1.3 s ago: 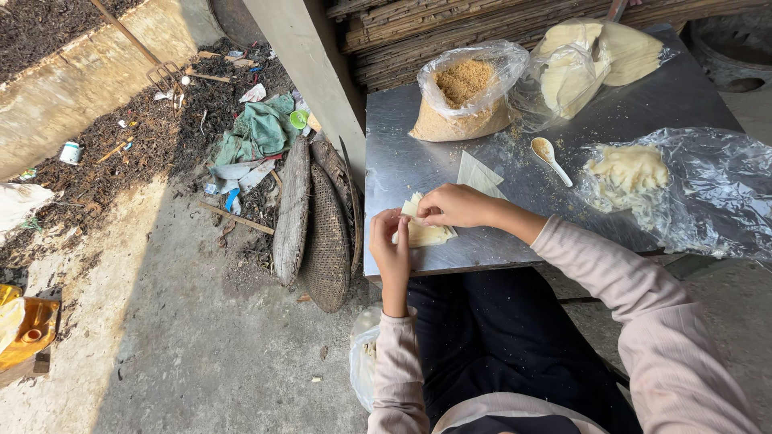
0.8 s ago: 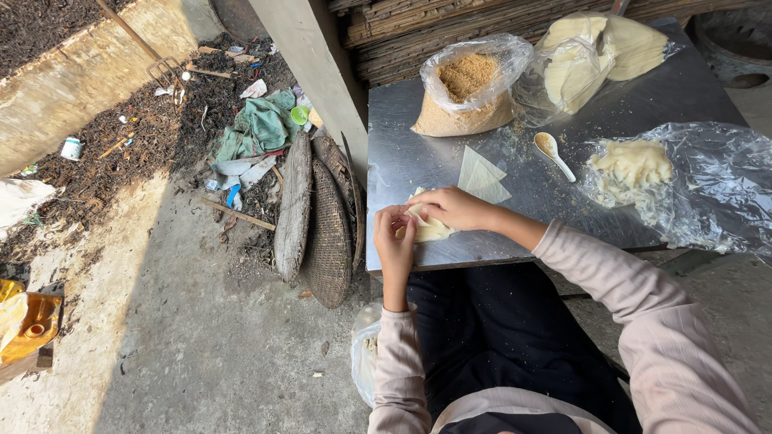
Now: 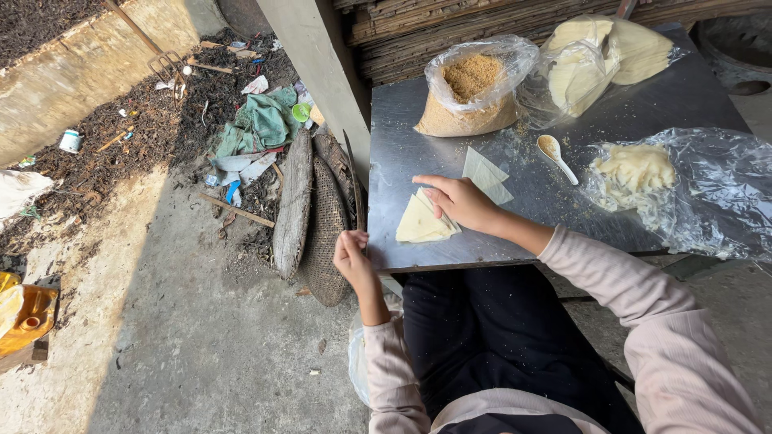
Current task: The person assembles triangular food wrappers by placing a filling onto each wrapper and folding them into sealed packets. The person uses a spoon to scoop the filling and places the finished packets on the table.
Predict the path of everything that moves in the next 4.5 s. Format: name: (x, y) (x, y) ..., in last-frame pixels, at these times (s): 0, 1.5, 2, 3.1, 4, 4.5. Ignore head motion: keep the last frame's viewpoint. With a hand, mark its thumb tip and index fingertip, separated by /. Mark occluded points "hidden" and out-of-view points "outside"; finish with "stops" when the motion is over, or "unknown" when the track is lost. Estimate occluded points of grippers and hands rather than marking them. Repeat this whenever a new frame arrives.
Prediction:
triangular wrapper: hidden (417, 208) hidden (484, 184) (486, 191) (484, 192)
left hand: (346, 228)/(364, 233) (408, 228)/(403, 227) stops
right hand: (425, 197)/(413, 169) (417, 211)/(416, 209) (494, 180)/(498, 183) (470, 215)/(479, 204) (505, 215)/(499, 175) (506, 209)/(509, 202)

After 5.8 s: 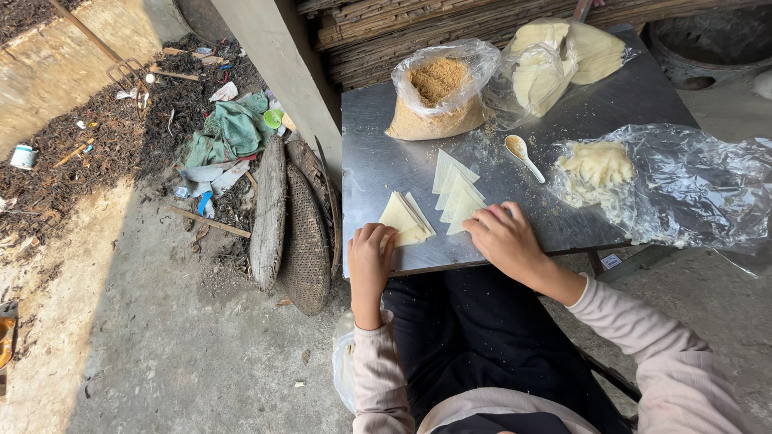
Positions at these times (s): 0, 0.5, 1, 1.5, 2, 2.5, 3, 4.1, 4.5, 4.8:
triangular wrapper: hidden (458, 251) (472, 231) (483, 239) stops
left hand: (394, 239)/(393, 231) (445, 256)/(442, 251) (456, 247)/(454, 241) (450, 253)/(452, 247) (440, 240)/(442, 228) (436, 235)/(439, 226) (435, 234)/(439, 225) (440, 234)/(443, 226) (447, 236)/(446, 224) (473, 243)/(450, 211)
right hand: (472, 236)/(468, 225) (455, 250)/(452, 239) (489, 248)/(486, 239) (520, 238)/(508, 224) (619, 190)/(599, 176) (612, 197)/(602, 185) (612, 199)/(596, 179) (608, 203)/(597, 195) (585, 205)/(559, 197) (511, 224)/(484, 224)

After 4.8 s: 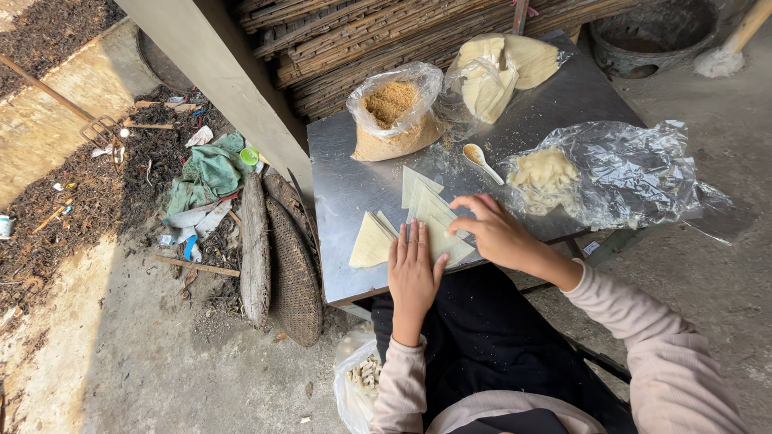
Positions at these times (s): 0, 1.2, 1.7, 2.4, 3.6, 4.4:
left hand: (446, 252)/(420, 225) (446, 248)/(417, 223) (446, 247)/(416, 221) (422, 231)/(415, 213) (414, 229)/(414, 213) (414, 229)/(413, 213)
right hand: (479, 229)/(454, 232) (466, 197)/(427, 182) (457, 208)/(418, 197) (467, 207)/(422, 210) (441, 169)/(413, 158) (438, 170)/(410, 157)

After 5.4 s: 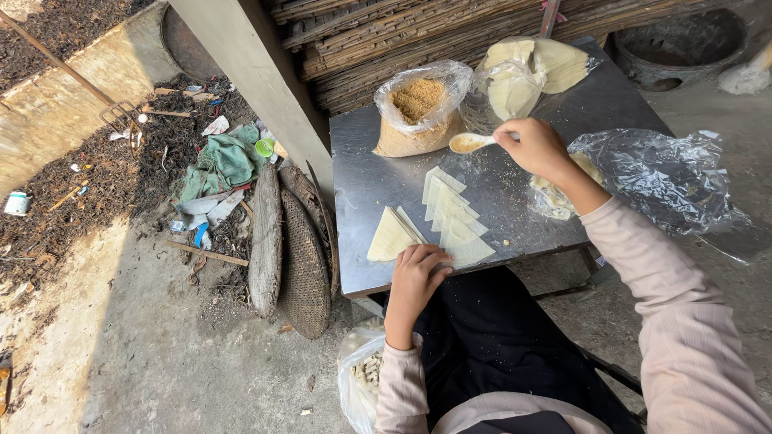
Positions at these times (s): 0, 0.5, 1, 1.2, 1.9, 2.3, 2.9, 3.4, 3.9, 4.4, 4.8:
white plastic spoon: (473, 142) (419, 104) (443, 116) (465, 189) (473, 242) (487, 227) (502, 219) (496, 216) (491, 214) (505, 199) (512, 198)
right hand: (497, 136)/(496, 137) (436, 97)/(439, 102) (468, 107)/(469, 109) (488, 178)/(488, 180) (493, 233)/(495, 229) (511, 220)/(512, 222) (487, 263)/(489, 250) (517, 219)/(523, 204) (512, 210)/(515, 207) (524, 203)/(529, 188) (487, 264)/(488, 244)

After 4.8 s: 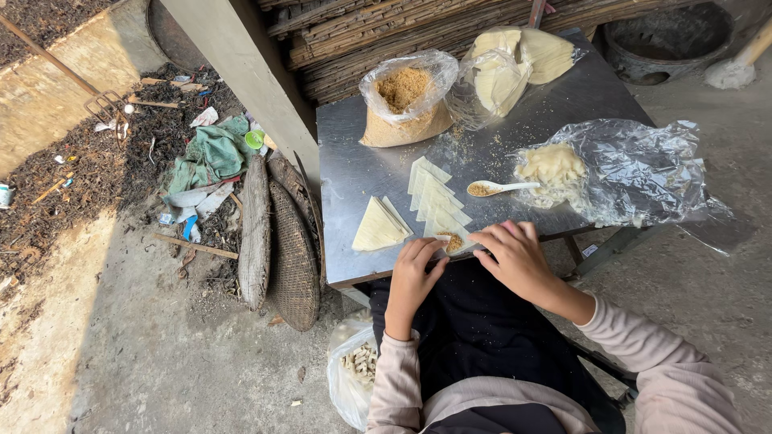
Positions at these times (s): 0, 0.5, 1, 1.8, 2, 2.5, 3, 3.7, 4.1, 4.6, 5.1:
triangular wrapper: (452, 241) (451, 241) (445, 241) (445, 234) (443, 230) (436, 223) (439, 225) (437, 218) (437, 219) (433, 217) hidden
left hand: (447, 260)/(442, 242) (446, 260)/(444, 248) (441, 242)/(438, 238) (445, 237)/(444, 228) (442, 232)/(441, 227) (440, 228)/(438, 223) (438, 228)/(438, 222) (438, 223)/(435, 215) (437, 223)/(434, 216) (437, 222)/(432, 212) (438, 234)/(435, 228)
right hand: (473, 255)/(474, 235) (463, 251)/(463, 242) (453, 247)/(453, 235) (450, 240)/(449, 227) (451, 228)/(448, 224) (451, 229)/(442, 218) (449, 229)/(442, 218) (450, 220)/(443, 217) (442, 219)/(440, 215) (443, 218)/(440, 209) (450, 212)/(439, 206)

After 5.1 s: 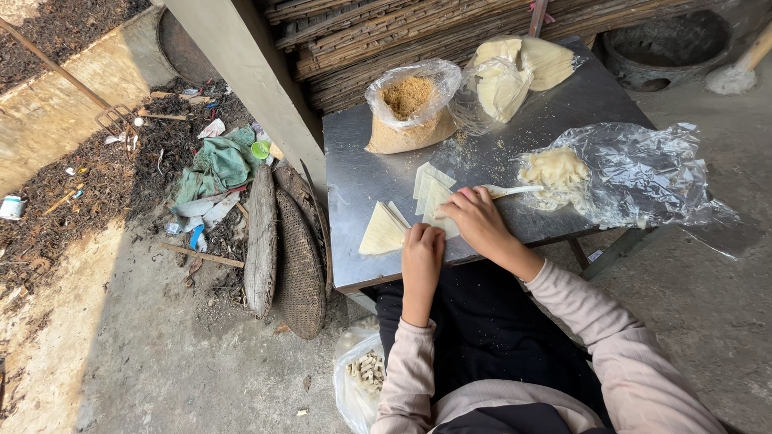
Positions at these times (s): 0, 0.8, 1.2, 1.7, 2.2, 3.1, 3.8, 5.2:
white plastic spoon: (505, 192) (505, 192) (505, 192) (520, 169) (475, 204) (490, 193) stops
triangular wrapper: (442, 218) (442, 218) (442, 218) (442, 218) (442, 218) (462, 218) (462, 222) (442, 214)
left hand: (442, 235)/(439, 229) (443, 246)/(441, 237) (441, 249)/(427, 233) (367, 318)/(363, 309) (406, 310)/(406, 304) (440, 234)/(439, 222) (446, 231)/(445, 225) (439, 219)/(437, 214)
right hand: (454, 213)/(442, 208) (447, 201)/(441, 182) (450, 186)/(453, 179) (542, 172)/(547, 163) (494, 201)/(495, 199) (502, 202)/(504, 182) (456, 239)/(455, 225) (451, 219)/(445, 212)

